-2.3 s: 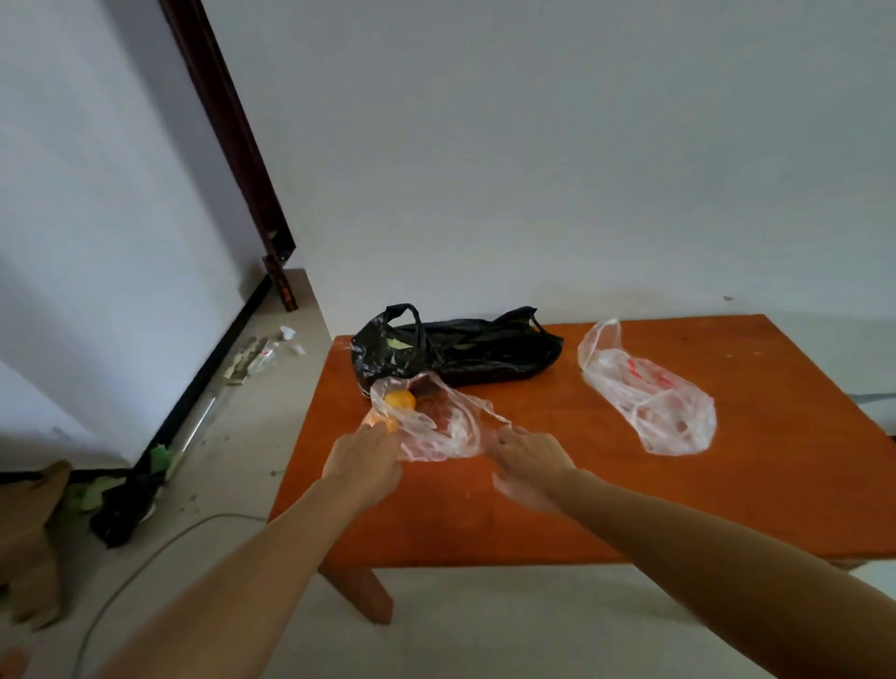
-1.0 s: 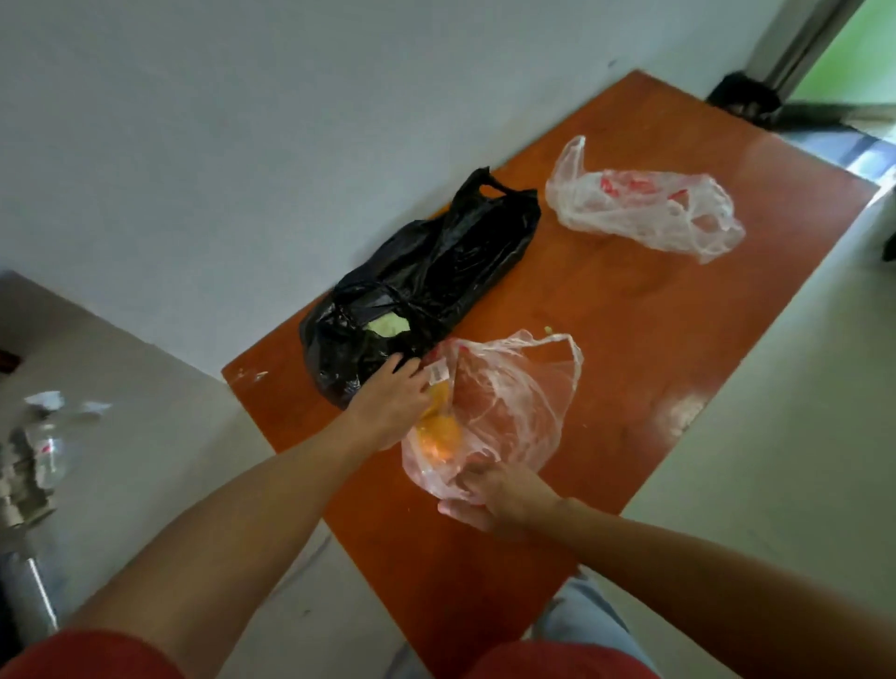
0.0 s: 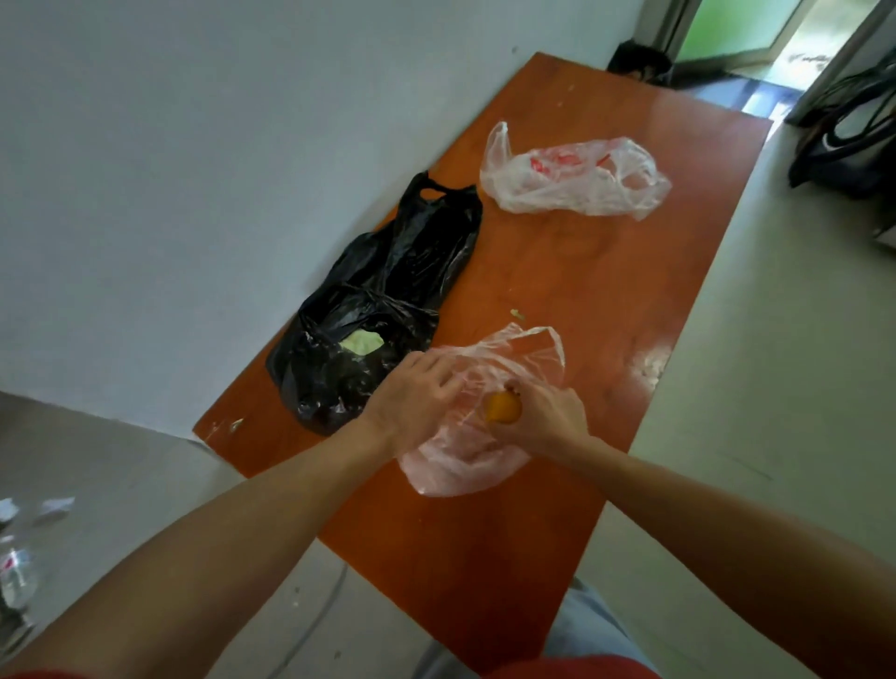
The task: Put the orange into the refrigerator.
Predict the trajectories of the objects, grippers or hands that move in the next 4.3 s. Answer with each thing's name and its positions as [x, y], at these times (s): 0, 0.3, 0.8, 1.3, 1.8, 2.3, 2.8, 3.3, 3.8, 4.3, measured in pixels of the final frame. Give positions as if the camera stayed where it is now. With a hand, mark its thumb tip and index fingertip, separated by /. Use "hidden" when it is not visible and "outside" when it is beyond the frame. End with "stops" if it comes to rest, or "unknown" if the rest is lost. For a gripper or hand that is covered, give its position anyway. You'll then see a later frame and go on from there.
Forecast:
orange: [503, 407] [530, 395] [518, 409] [550, 380] [861, 374] outside outside outside outside outside
orange: hidden hidden [451, 420] [482, 411] [742, 356] outside outside outside outside outside
translucent pinkish plastic bag: [476, 420] [470, 420] [456, 439] [462, 442] [462, 442] hidden hidden hidden hidden hidden
left hand: [437, 398]/[451, 385] [488, 409]/[496, 390] [439, 433]/[472, 383] [477, 439]/[492, 387] [712, 385]/[766, 310] outside outside outside outside outside
right hand: [483, 419]/[502, 380] [507, 412]/[521, 370] [513, 433]/[510, 386] [536, 405]/[541, 353] [842, 400]/[871, 330] outside outside outside outside outside

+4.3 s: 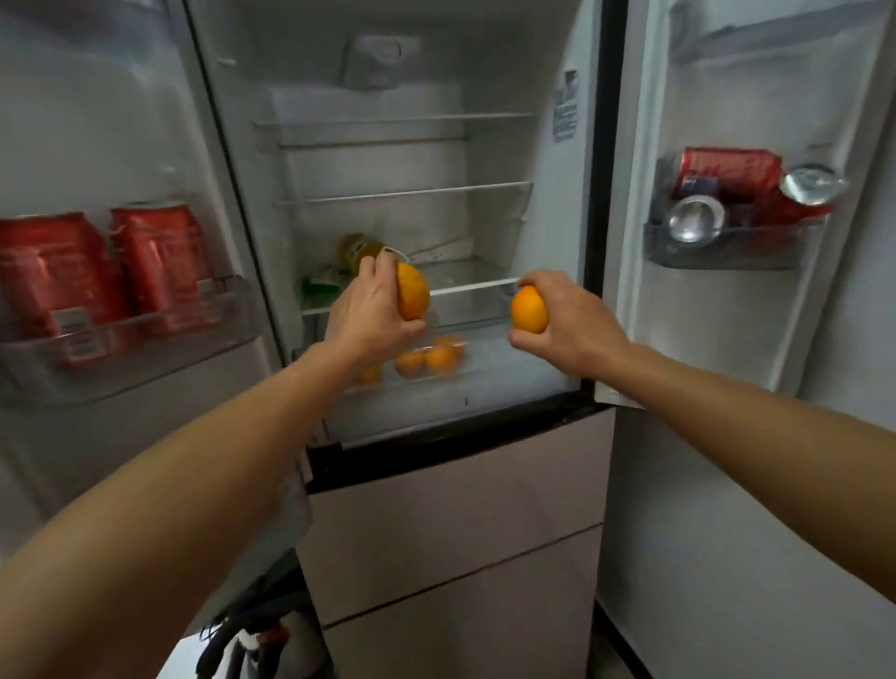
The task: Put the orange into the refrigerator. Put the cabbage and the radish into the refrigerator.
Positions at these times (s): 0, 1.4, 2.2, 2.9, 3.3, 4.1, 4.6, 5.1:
orange: [531, 311] [469, 351] [451, 318] [451, 318] [451, 318] [451, 318] hidden hidden
orange: [407, 291] [399, 377] [399, 318] [399, 318] [399, 318] [399, 318] hidden hidden
clear refrigerator drawer: [448, 375] [448, 375] [457, 365] [437, 337] [424, 326] [448, 323] [448, 323] hidden
left hand: [426, 322]/[399, 270] [402, 365]/[398, 358] [404, 320]/[385, 350] [382, 299]/[368, 305] [375, 297]/[365, 310] [381, 391]/[369, 391] outside unknown
right hand: [508, 337]/[518, 284] [469, 352]/[468, 337] [471, 313]/[495, 332] [462, 288]/[467, 300] [451, 282]/[455, 292] [429, 357]/[425, 351] outside unknown

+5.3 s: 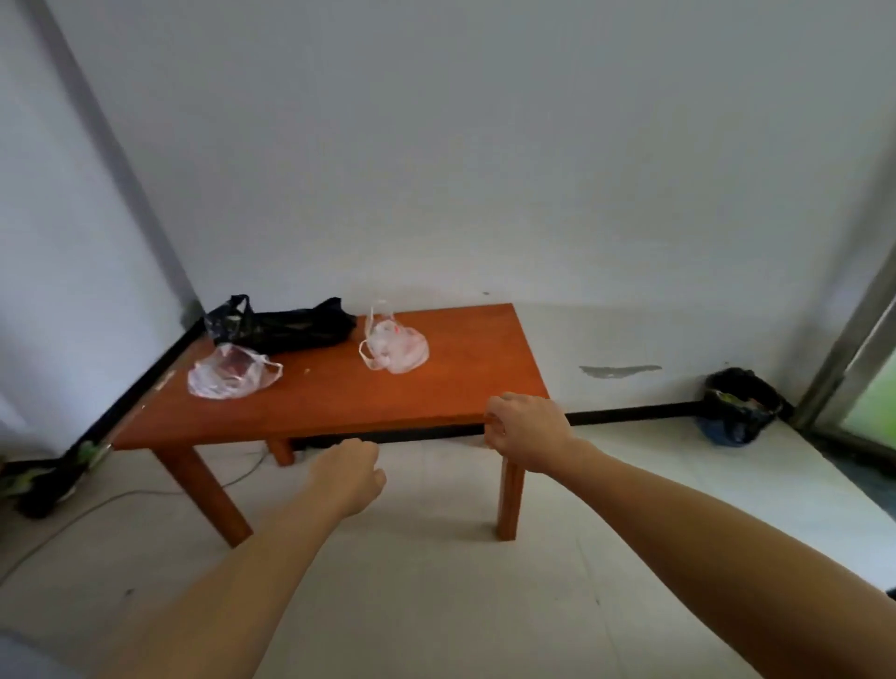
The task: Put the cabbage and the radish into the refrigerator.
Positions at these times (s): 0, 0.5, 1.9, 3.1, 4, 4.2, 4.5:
left hand: [383, 462]/[374, 457] [286, 378]/[282, 383] [255, 295]/[244, 302] [225, 330]/[236, 318] [219, 318]/[227, 317] [228, 307]/[238, 293] [236, 313]/[243, 318]
right hand: [484, 418]/[491, 420] [355, 340]/[359, 338] [274, 315]/[280, 316] [249, 313]/[257, 311] [242, 308]/[257, 311] [240, 312]/[256, 311] [242, 315]/[255, 315]

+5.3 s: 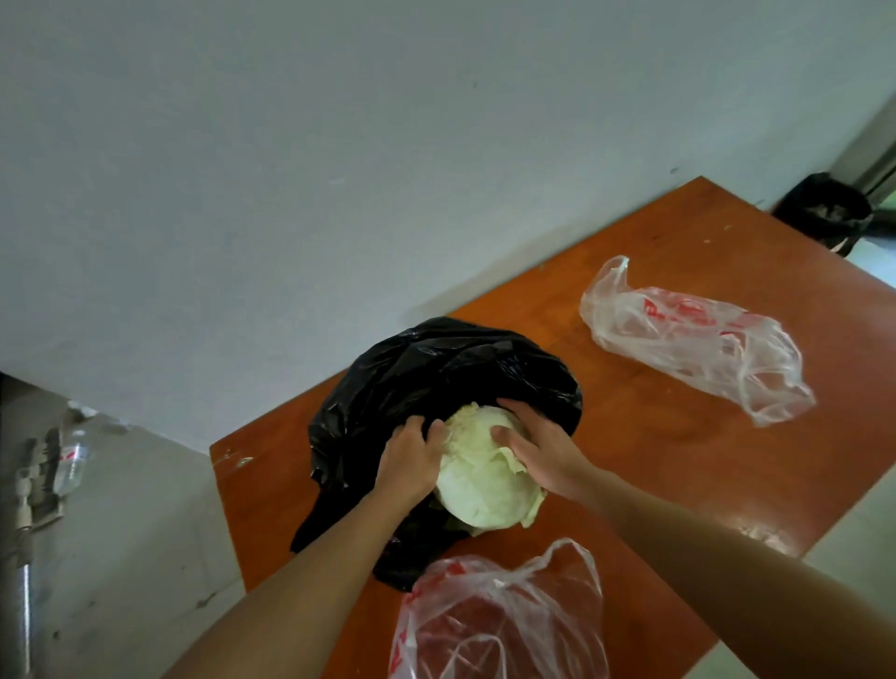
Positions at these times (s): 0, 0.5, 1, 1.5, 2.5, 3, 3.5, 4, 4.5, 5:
pale green cabbage: [486, 469] [498, 484] [588, 668] outside hidden hidden hidden hidden hidden hidden
left hand: [439, 420]/[428, 421] [443, 434]/[448, 444] [514, 524]/[510, 499] outside unknown
right hand: [494, 425]/[499, 399] [501, 436]/[505, 405] [623, 602]/[627, 496] unknown

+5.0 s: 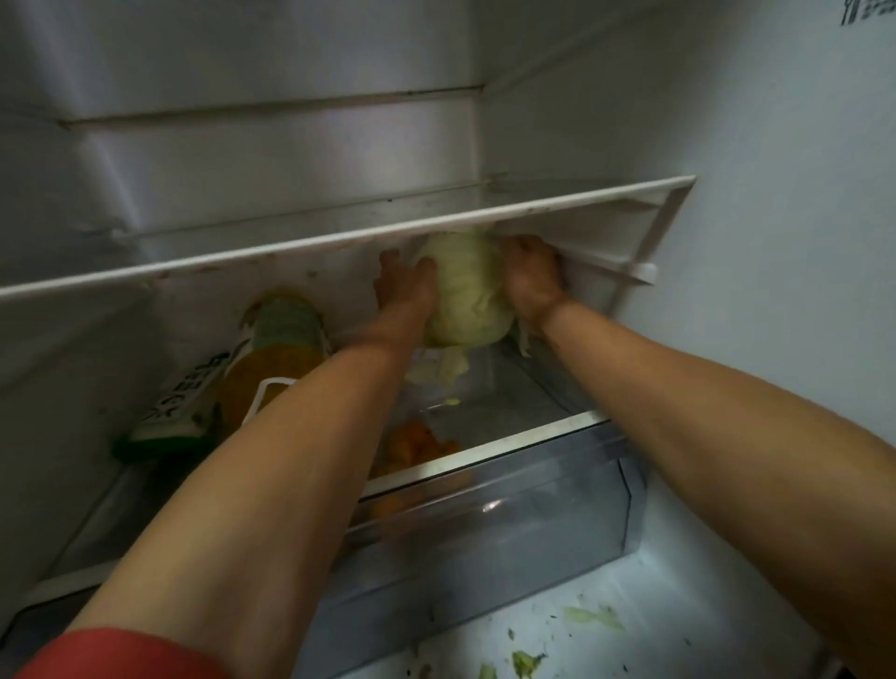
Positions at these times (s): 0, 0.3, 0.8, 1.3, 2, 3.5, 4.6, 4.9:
left hand: [433, 256]/[403, 255] [428, 247]/[426, 263] [418, 249]/[427, 263] [411, 283]/[405, 290] [385, 379]/[375, 371] unknown
right hand: [502, 233]/[493, 261] [458, 346]/[486, 245] [454, 250]/[471, 227] [466, 274]/[489, 241] [470, 381]/[483, 362] unknown

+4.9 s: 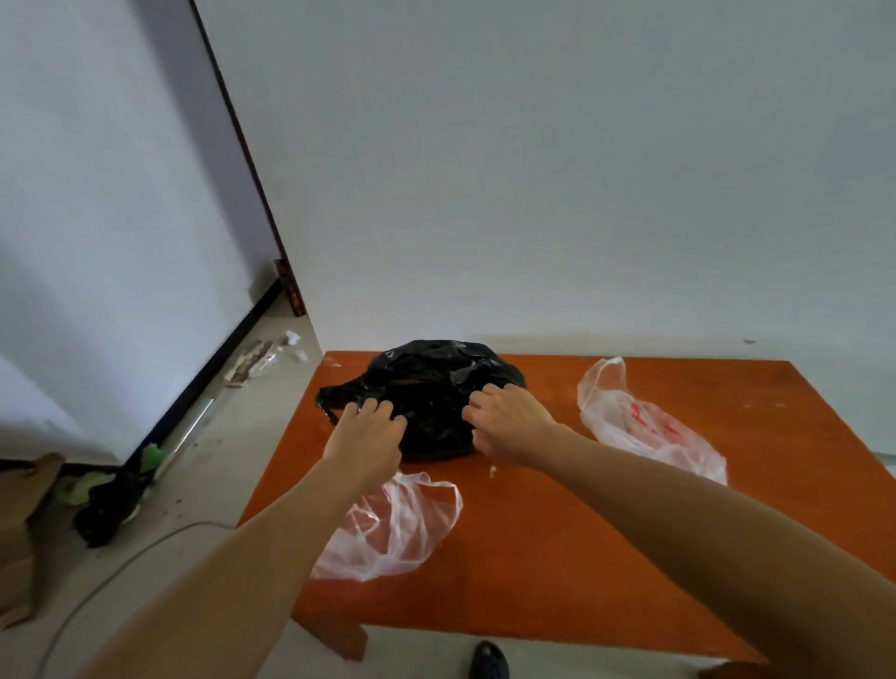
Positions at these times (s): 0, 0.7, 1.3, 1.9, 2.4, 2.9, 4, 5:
black plastic bag: [427, 396] [426, 395] [424, 396] [417, 398] [420, 405] [411, 389] [380, 363] hidden
long white radish: hidden [423, 363] [410, 362] [410, 349] [421, 354] [407, 351] [590, 390] hidden
left hand: [394, 438]/[396, 419] [385, 379]/[385, 357] [376, 390]/[374, 361] [375, 386]/[373, 382] [404, 360]/[414, 341] [377, 367]/[377, 360] [510, 397]/[511, 389] unknown
right hand: [473, 425]/[471, 415] [454, 379]/[445, 364] [420, 386]/[419, 354] [408, 368]/[424, 353] [497, 411]/[495, 388] [405, 378]/[421, 352] [573, 426]/[637, 371] unknown

